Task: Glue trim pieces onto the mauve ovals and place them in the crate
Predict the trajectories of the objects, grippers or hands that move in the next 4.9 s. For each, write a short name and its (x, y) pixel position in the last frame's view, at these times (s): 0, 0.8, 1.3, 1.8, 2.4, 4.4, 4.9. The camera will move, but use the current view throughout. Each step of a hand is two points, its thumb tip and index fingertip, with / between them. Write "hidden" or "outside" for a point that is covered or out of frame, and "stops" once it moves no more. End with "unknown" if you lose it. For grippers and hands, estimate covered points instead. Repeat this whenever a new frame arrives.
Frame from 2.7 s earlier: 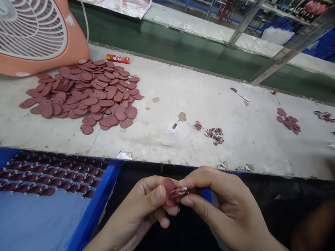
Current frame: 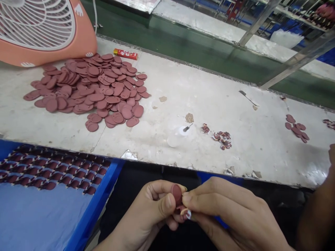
mauve oval base: (176, 195) (176, 197) (171, 190) (167, 185) (166, 189) hidden hidden
small painted trim piece: (185, 212) (185, 221) (178, 202) (173, 189) (172, 192) hidden hidden
translucent glue bottle: (178, 137) (178, 137) (178, 137) (178, 137) (178, 137) (178, 137) (200, 152)
left hand: (179, 194)/(185, 201) (182, 207)/(185, 204) unknown
right hand: (190, 211)/(186, 211) (190, 218)/(185, 220) unknown

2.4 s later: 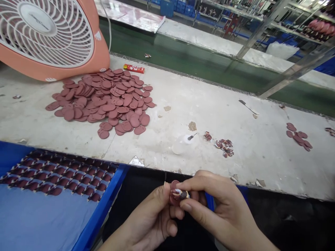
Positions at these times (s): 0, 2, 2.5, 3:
mauve oval base: (175, 192) hidden hidden (66, 188)
small painted trim piece: (181, 195) hidden hidden (58, 190)
mauve oval base: hidden hidden (97, 142) (185, 181)
translucent glue bottle: (182, 144) (182, 144) (204, 158) (215, 207)
right hand: (184, 199)/(178, 191) (183, 162)/(198, 144) (190, 164)/(187, 154) (189, 182)/(195, 192)

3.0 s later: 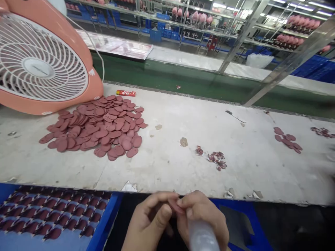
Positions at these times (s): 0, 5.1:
translucent glue bottle: (203, 236) (172, 162)
right hand: (181, 207)/(186, 219) (173, 172)/(180, 143)

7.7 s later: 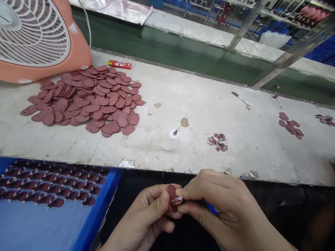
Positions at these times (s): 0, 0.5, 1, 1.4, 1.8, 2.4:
mauve oval base: (172, 196) (172, 199) (172, 203) (170, 197) (170, 196) (158, 201)
small painted trim piece: (177, 201) (178, 209) (178, 219) (176, 208) (175, 207) (170, 212)

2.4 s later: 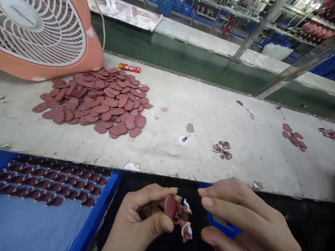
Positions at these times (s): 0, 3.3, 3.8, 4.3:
small painted trim piece: (184, 220) hidden hidden (171, 205)

